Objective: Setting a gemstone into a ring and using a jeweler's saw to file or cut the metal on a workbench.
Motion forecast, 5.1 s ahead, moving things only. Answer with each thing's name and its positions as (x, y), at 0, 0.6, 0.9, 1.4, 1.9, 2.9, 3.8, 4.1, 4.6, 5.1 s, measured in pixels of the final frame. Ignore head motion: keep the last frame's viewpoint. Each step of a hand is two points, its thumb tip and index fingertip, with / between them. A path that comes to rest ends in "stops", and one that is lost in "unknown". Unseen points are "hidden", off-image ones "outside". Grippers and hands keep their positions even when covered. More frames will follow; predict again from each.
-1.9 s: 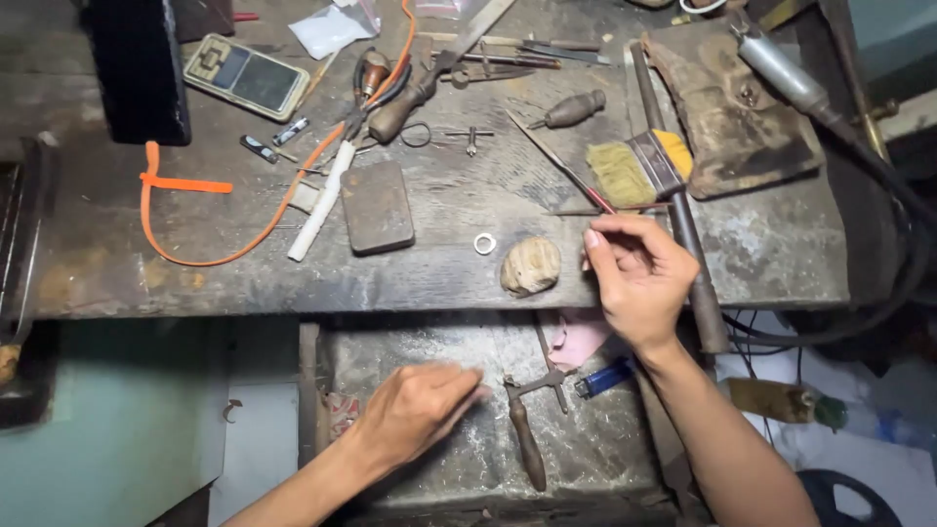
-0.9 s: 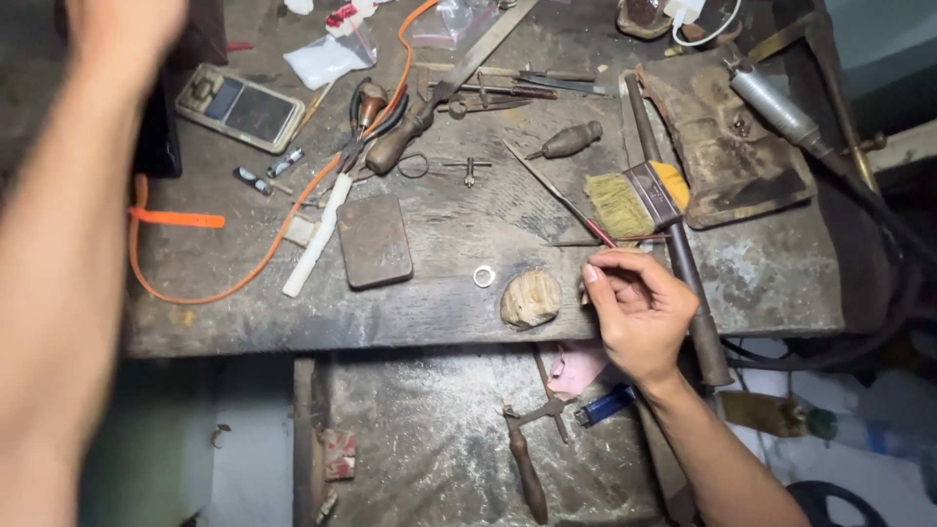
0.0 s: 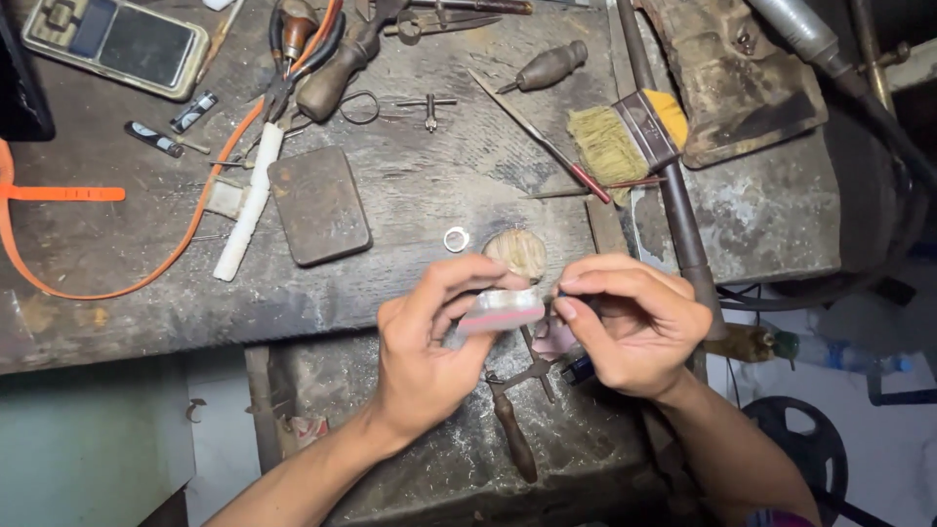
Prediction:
small clear zip bag of rings: (498, 312) (510, 326) (508, 330) (503, 324) (487, 309) (206, 108) stops
silver ring: (455, 239) (455, 239) (455, 239) (455, 239) (455, 239) (522, 242) (541, 273) stops
small blue gemstone: hidden hidden hidden (532, 308) (543, 301) (558, 266) (547, 281) stops
left hand: (512, 312)/(498, 272) (496, 323)/(528, 322) (508, 330)/(529, 321) (490, 315)/(519, 320) (484, 301)/(500, 289) (546, 257)/(527, 237) (546, 269)/(539, 236) stops
right hand: (558, 294)/(568, 285) (544, 311)/(554, 308) (540, 307)/(547, 311) (531, 308)/(542, 299) (537, 299)/(548, 298) (562, 270)/(566, 261) (546, 278)/(552, 275) stops

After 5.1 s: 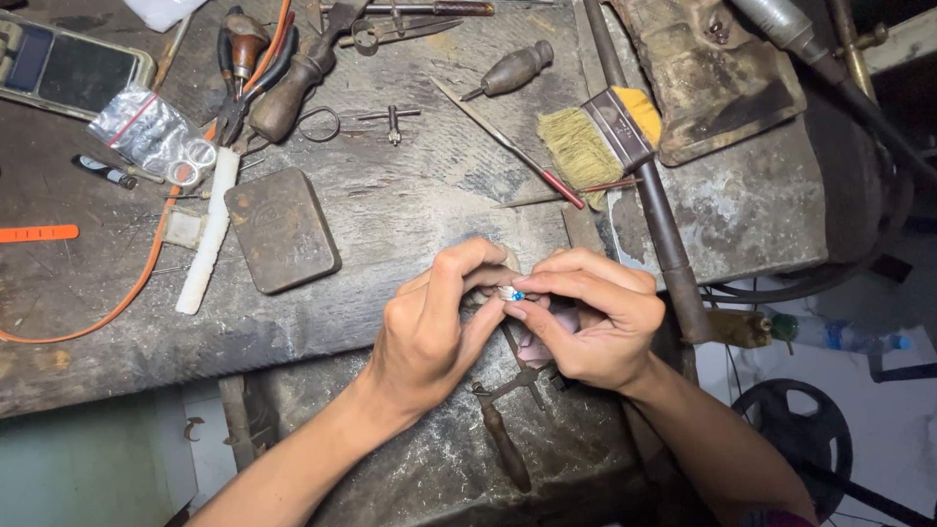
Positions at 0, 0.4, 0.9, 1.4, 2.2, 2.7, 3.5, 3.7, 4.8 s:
silver ring: (508, 293) (509, 294) (509, 293) (508, 293) (447, 296) (447, 302) (447, 298) (455, 298) (440, 297)
small blue gemstone: (517, 296) (517, 296) (516, 295) (516, 295) (464, 190) (463, 200) stops
red-handled needle file: (508, 142) (508, 142) (508, 142) (508, 142) (508, 142) (508, 142) (562, 170) (591, 228) hidden
left hand: (511, 288)/(504, 255) (512, 286)/(502, 254) (518, 288)/(500, 254) (518, 288)/(501, 254) (454, 312)/(449, 284) (446, 318)/(433, 276) (456, 314)/(446, 309) (461, 309)/(454, 309) (439, 313)/(437, 299)
right hand: (507, 298)/(514, 289) (507, 296)/(517, 287) (510, 299)/(517, 286) (510, 297)/(517, 285) (473, 200)/(459, 188) (591, 275)/(577, 266) (591, 218)/(584, 199) (614, 253)/(605, 240) (267, 71)/(241, 70)

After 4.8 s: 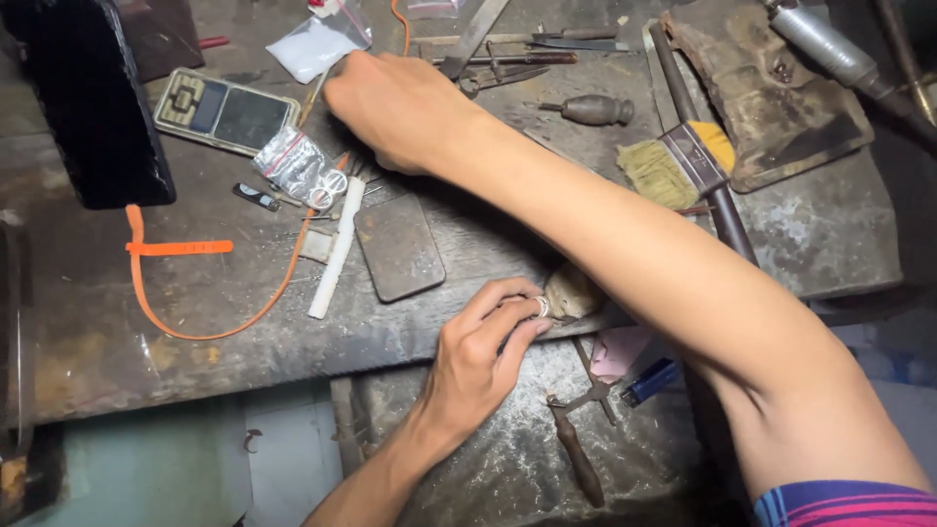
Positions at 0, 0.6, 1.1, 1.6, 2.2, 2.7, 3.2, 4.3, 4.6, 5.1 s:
silver ring: (540, 306) (541, 311) (565, 301) (620, 289) (613, 285) (617, 283) stops
black-handled pliers: hidden hidden (671, 276) (625, 349) (624, 347) (620, 343) (620, 342) (630, 336) (622, 335) (619, 335)
left hand: (544, 319)/(541, 307) (543, 321)/(538, 317) (564, 313)/(560, 293) (625, 299)/(627, 288) (617, 295)/(605, 296) (617, 285)/(605, 299) (618, 285)/(621, 282) (605, 280)/(602, 293) (600, 274)/(610, 288) (599, 269)/(599, 293)
right hand: (391, 113)/(370, 112) (358, 87)/(342, 71) (661, 272)/(626, 285) (623, 345)/(587, 356) (622, 345)/(585, 360) (618, 339)/(580, 346) (612, 337)/(587, 357) (616, 332)/(595, 358) (611, 329)/(587, 355) (608, 330)/(582, 351)

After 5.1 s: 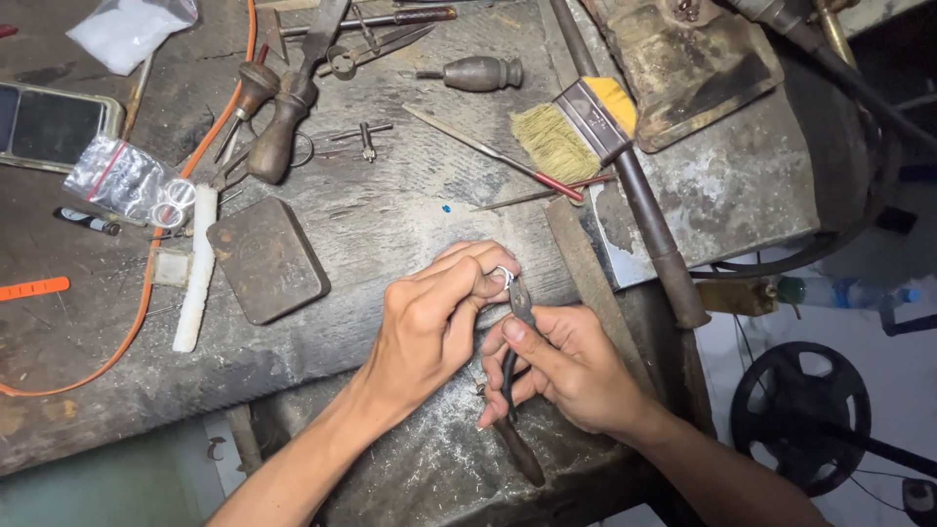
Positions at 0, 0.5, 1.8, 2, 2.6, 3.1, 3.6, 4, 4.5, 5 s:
black-handled pliers: (521, 334) (544, 345) (533, 335) (531, 332) (529, 331) (526, 330) (527, 332) (524, 333) (579, 285) (577, 270)
left hand: (479, 271)/(484, 297) (486, 272)/(503, 271) (501, 285)/(502, 276) (500, 285)/(493, 287) (484, 268)/(496, 283) (480, 271)/(487, 289) (482, 273)/(491, 289) (472, 275)/(488, 289) (505, 291)/(494, 265) (518, 311)/(475, 251)
right hand: (505, 332)/(485, 355) (530, 342)/(496, 327) (530, 324)/(499, 339) (529, 321)/(497, 338) (522, 316)/(499, 338) (519, 318)/(497, 340) (520, 317)/(499, 337) (520, 317)/(498, 335) (580, 296)/(547, 277) (573, 268)/(559, 291)

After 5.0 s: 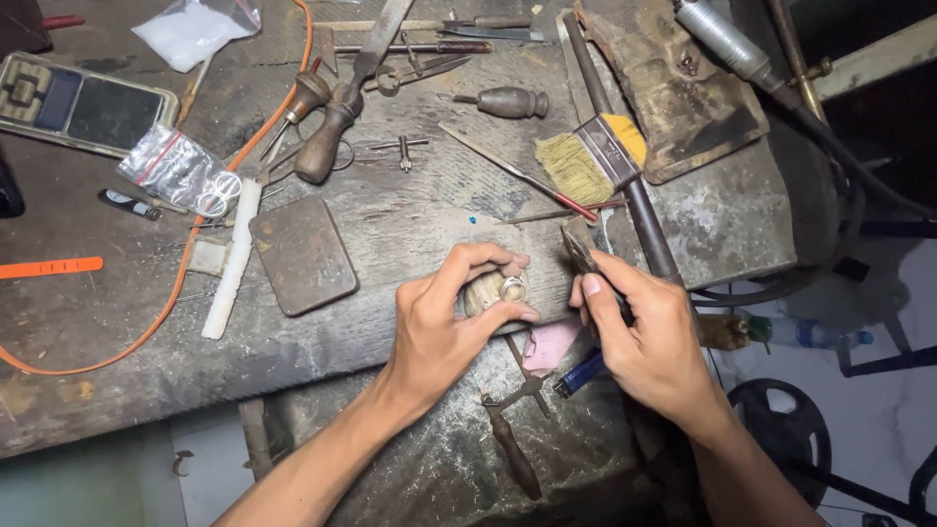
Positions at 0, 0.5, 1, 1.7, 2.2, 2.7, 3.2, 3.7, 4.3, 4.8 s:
silver ring: (512, 288) (516, 278) (519, 284) (519, 283) (518, 279) (517, 281) (468, 273) (461, 274) (392, 242) (424, 258)
black-handled pliers: (597, 278) (567, 327) (558, 335) (550, 331) (544, 328) (612, 269) (598, 230) stops
left hand: (540, 315)/(506, 256) (515, 276)/(525, 272) (521, 294)/(535, 269) (498, 286)/(531, 275) (489, 283)/(523, 281) (522, 296)/(519, 276) (490, 287)/(450, 251) (482, 284)/(446, 253) (404, 252)/(391, 226) (440, 263)/(419, 249)
right hand: (592, 278)/(576, 299) (557, 332)/(531, 334) (560, 328)/(523, 328) (546, 329)/(513, 332) (539, 326)/(511, 327) (617, 278)/(598, 239) (473, 241)/(464, 236) (456, 251)/(449, 238) (464, 231)/(453, 223) (465, 222)/(462, 217)

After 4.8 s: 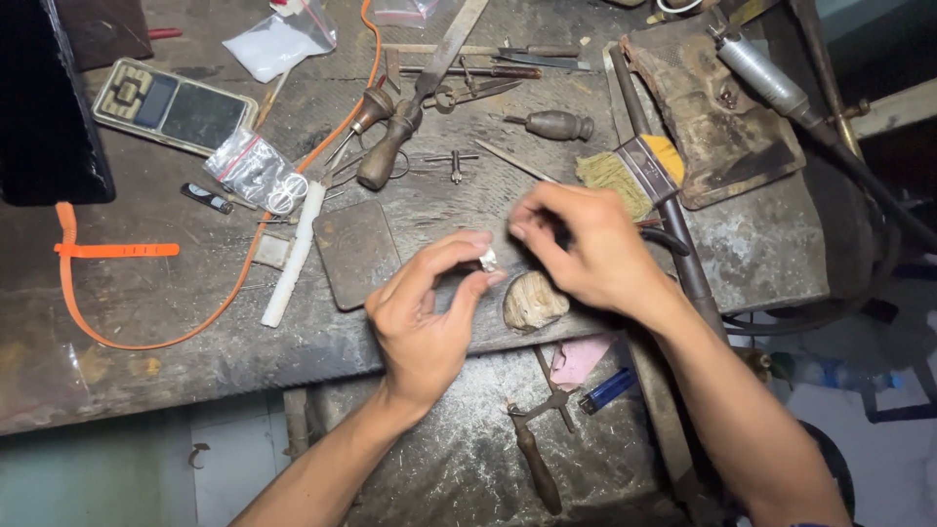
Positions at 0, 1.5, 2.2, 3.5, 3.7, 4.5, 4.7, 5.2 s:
silver ring: (488, 259) (549, 301) (550, 298) (524, 270) (524, 271) (525, 276) (532, 281) (531, 302)
small blue gemstone: hidden (559, 301) (559, 298) (529, 242) stops
black-handled pliers: (656, 243) (656, 243) (656, 243) (648, 233) (644, 243) (691, 274) (637, 315) (647, 319)
left hand: (501, 265)/(485, 250) (549, 302)/(551, 291) (546, 298)/(547, 290) (518, 281)/(515, 242) (521, 280)/(520, 252) (528, 295)/(527, 257) (532, 297)/(530, 260) (532, 311)/(531, 289)
right hand: (517, 231)/(515, 226) (555, 300)/(561, 294) (556, 299)/(564, 290) (617, 241)/(629, 208) (609, 251)/(636, 214) (706, 251)/(704, 197) (613, 330)/(616, 259) (620, 317)/(656, 290)

